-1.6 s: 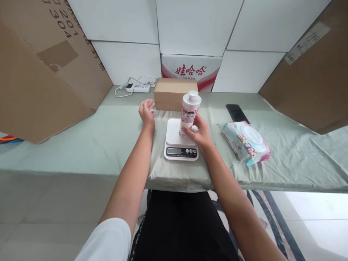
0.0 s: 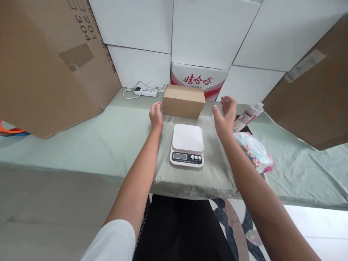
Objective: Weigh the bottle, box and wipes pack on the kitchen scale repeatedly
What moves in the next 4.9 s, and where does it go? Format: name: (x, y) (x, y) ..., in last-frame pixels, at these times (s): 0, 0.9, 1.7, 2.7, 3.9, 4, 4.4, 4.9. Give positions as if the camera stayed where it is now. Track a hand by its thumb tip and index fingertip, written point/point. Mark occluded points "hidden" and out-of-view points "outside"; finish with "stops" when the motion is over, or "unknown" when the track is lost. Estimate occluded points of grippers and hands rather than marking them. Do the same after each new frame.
small brown cardboard box: (184, 101) (192, 93) (198, 125) (199, 118) (178, 99) (178, 99) (178, 97) (178, 95)
left hand: (157, 103)/(161, 103) (160, 98)/(163, 99) (161, 141)/(162, 128) (158, 130)/(163, 122) unknown
right hand: (214, 106)/(223, 97) (210, 108)/(217, 93) (219, 142)/(228, 125) (225, 132)/(227, 116) (199, 105)/(198, 99) (198, 105)/(197, 100) (198, 105)/(194, 102) (196, 106)/(194, 101)

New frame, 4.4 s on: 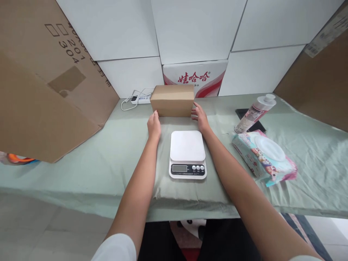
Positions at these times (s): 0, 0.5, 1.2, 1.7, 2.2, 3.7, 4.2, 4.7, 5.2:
colorful wet wipes pack: (265, 157) (265, 157) (265, 157) (265, 157) (260, 153) (191, 131) (188, 139) stops
left hand: (155, 110)/(159, 111) (159, 110)/(161, 110) (155, 111)/(158, 111) (159, 115)/(162, 121) (158, 115)/(161, 121) (158, 115)/(161, 120) (159, 113)/(161, 121) (161, 115)/(162, 122) (176, 122)/(169, 128)
right hand: (196, 106)/(192, 102) (194, 107)/(192, 102) (196, 105)/(192, 107) (207, 101)/(213, 114) (249, 170)/(283, 147) (199, 142)/(201, 117) (199, 154)/(195, 124) (201, 147)/(194, 127) (200, 150)/(193, 127)

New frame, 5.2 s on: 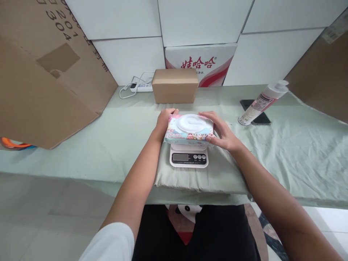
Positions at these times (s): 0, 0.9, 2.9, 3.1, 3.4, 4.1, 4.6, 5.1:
white bottle with red label: (263, 104) (263, 104) (263, 104) (262, 104) (248, 94) (195, 116) stops
colorful wet wipes pack: (190, 129) (187, 131) (272, 151) stops
left hand: (178, 111)/(170, 117) (179, 105)/(177, 120) (174, 103)/(175, 118) (174, 103)/(175, 117) (174, 103)/(175, 117) (174, 102)/(174, 117) (174, 103)/(174, 118) (172, 101)/(173, 117)
right hand: (204, 139)/(198, 115) (203, 140)/(197, 114) (256, 122)/(281, 113) (255, 103)/(264, 104) (232, 104)/(238, 100) (184, 123)/(191, 117) (190, 124)/(189, 111) (233, 100)/(227, 119)

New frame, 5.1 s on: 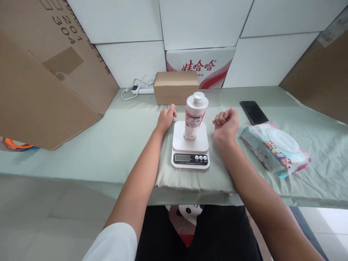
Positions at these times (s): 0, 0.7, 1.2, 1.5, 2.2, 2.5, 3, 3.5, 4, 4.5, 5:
white bottle with red label: (194, 117) (194, 117) (194, 117) (194, 117) (194, 117) (242, 96) (263, 110) (268, 110) stops
small brown cardboard box: (176, 88) (176, 88) (176, 88) (176, 88) (176, 88) (176, 88) (176, 88) (176, 88) (176, 88) (179, 91) (196, 96)
left hand: (173, 102)/(174, 118) (174, 102)/(174, 118) (174, 102)/(174, 118) (174, 102)/(174, 118) (175, 102)/(175, 118) (174, 103)/(175, 118) (173, 103)/(175, 118) (168, 101)/(174, 115) (148, 98)/(156, 94) (150, 96)/(159, 95) (151, 114)/(158, 104)
right hand: (233, 101)/(228, 120) (218, 108)/(228, 120) (219, 107)/(227, 121) (218, 105)/(217, 117) (188, 112)/(196, 96) (247, 80)/(257, 68) (261, 101)/(282, 93) (273, 97)/(271, 101) (206, 92)/(203, 91) (197, 93)/(196, 92) (225, 111)/(232, 88)

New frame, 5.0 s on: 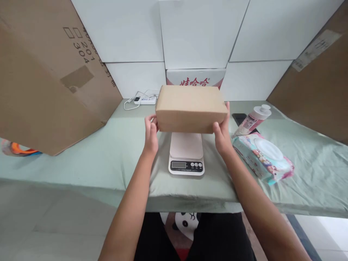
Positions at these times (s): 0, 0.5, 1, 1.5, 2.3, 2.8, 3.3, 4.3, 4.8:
small brown cardboard box: (191, 109) (193, 131) (193, 132) (193, 131) (193, 131) (193, 131) (193, 131) (181, 97) (178, 105)
left hand: (151, 123)/(157, 114) (152, 148)/(160, 134) stops
right hand: (215, 123)/(221, 103) (217, 146)/(226, 127) (217, 146)/(224, 129) (226, 145)/(230, 127) (236, 133)/(235, 126) (234, 133)/(234, 124) (234, 133)/(234, 122) (206, 98)/(207, 88) (198, 105)/(199, 97)

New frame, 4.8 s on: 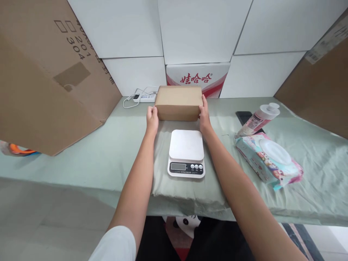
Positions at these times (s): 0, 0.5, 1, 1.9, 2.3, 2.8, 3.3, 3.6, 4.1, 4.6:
colorful wet wipes pack: (269, 160) (269, 160) (265, 156) (212, 133) (191, 135) (184, 142) stops
left hand: (155, 103)/(154, 113) (160, 108)/(158, 115) (152, 110)/(156, 120) (155, 113)/(159, 121) stops

